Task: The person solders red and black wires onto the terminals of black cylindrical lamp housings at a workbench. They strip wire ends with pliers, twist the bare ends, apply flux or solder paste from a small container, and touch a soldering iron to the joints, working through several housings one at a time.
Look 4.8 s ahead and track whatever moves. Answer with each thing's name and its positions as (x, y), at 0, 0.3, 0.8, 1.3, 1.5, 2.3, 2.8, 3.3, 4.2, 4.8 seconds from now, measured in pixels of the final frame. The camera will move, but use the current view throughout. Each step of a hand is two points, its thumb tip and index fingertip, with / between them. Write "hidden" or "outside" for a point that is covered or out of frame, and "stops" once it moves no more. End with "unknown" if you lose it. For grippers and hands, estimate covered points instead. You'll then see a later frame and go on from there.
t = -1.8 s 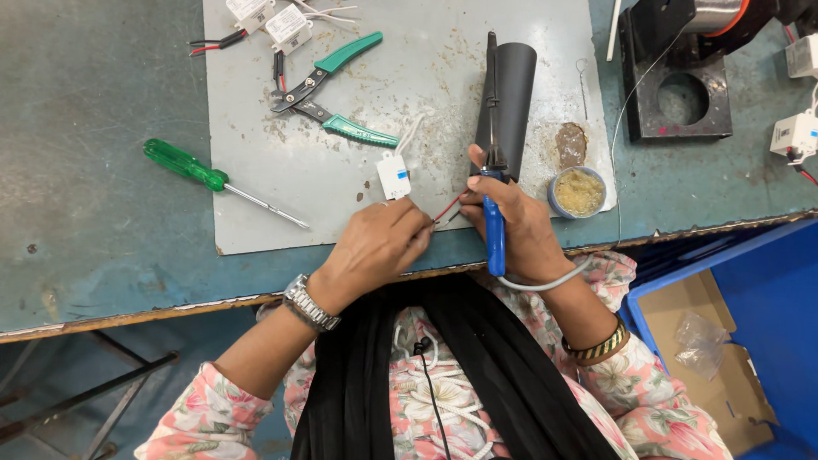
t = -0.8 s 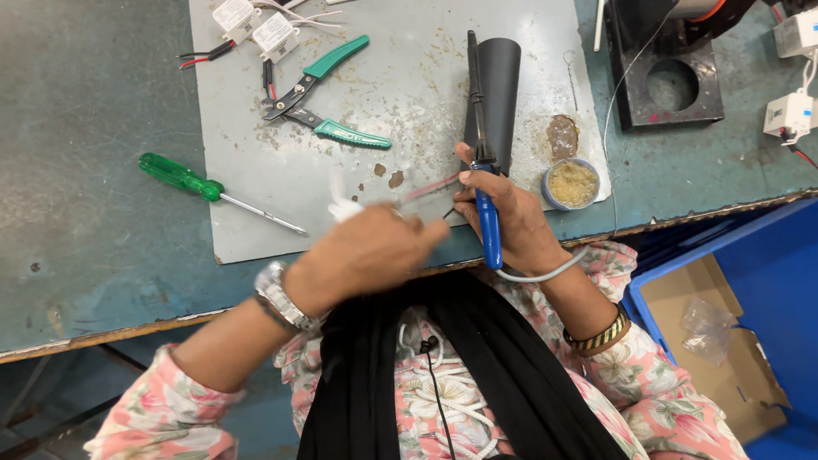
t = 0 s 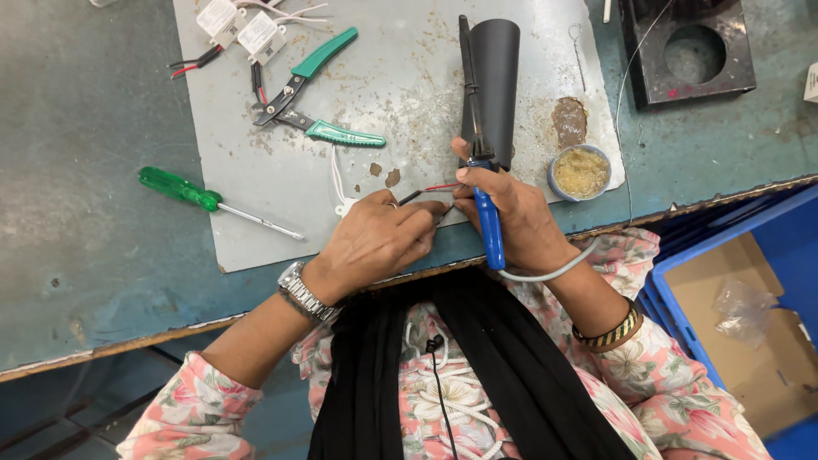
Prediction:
blue-handled soldering iron: (481, 158) (480, 159) (588, 195) (622, 191) (624, 189) (639, 238) (568, 246) (563, 241) stops
small white LED driver with wires: (349, 210) (349, 207) (348, 205) (348, 205) (348, 205) (352, 201) (363, 198) stops
left hand: (430, 232)/(424, 226) (429, 233)/(436, 218) (426, 228)/(433, 216) (427, 228)/(423, 224) (426, 229)/(425, 222) (429, 226)/(421, 223) (440, 224)/(436, 216) (443, 225)/(439, 216) stops
right hand: (461, 205)/(467, 172) (462, 206)/(467, 175) (532, 229)/(570, 207) (565, 223)/(604, 208) (566, 220)/(606, 206) (654, 259)/(678, 223) (563, 241)/(559, 226) (554, 233)/(551, 223) (557, 231)/(556, 220) (560, 230)/(557, 219)

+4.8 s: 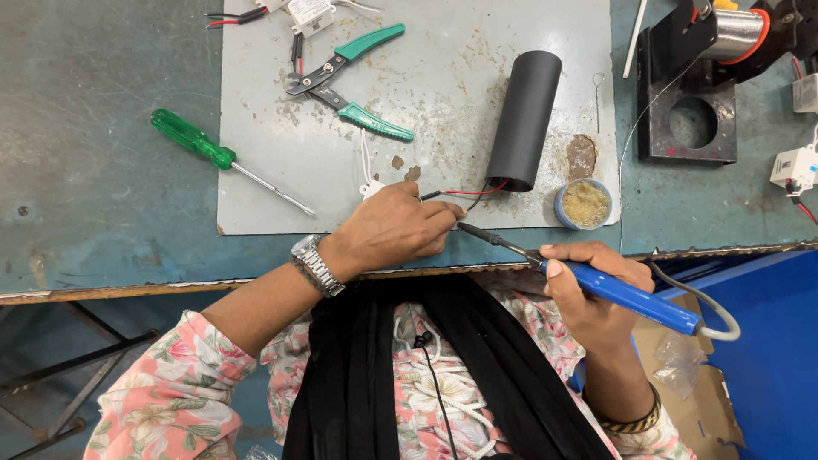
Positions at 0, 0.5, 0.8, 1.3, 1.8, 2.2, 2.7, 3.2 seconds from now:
blue-handled soldering iron: (557, 267) (552, 263) (552, 263) (553, 263) (555, 264) (598, 275) (623, 276) (631, 279)
right hand: (555, 258)/(553, 248) (543, 257)/(542, 246) (543, 257)/(543, 245) (545, 257)/(545, 245) (548, 259)/(548, 248) (596, 265)/(595, 257) (625, 265)/(624, 264) (632, 268)/(632, 266)

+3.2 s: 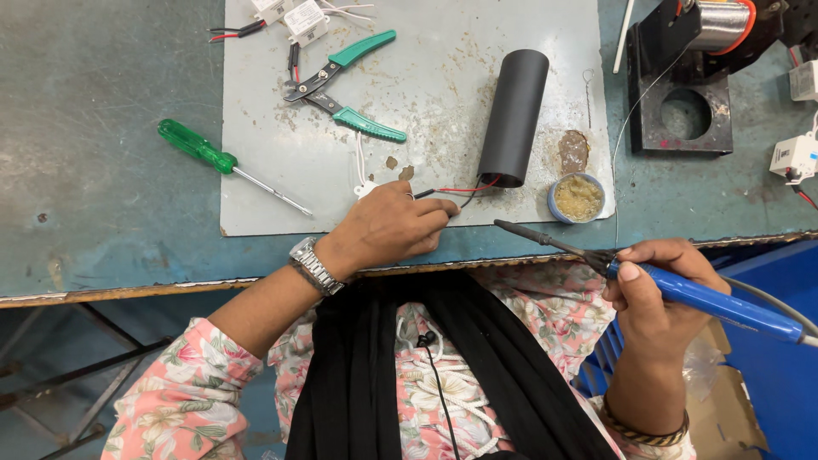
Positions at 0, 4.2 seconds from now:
blue-handled soldering iron: (629, 272) outside
left hand: (436, 229)/(432, 222) (208, 230)/(248, 235)
right hand: (629, 261)/(629, 260) (605, 225)/(655, 194)

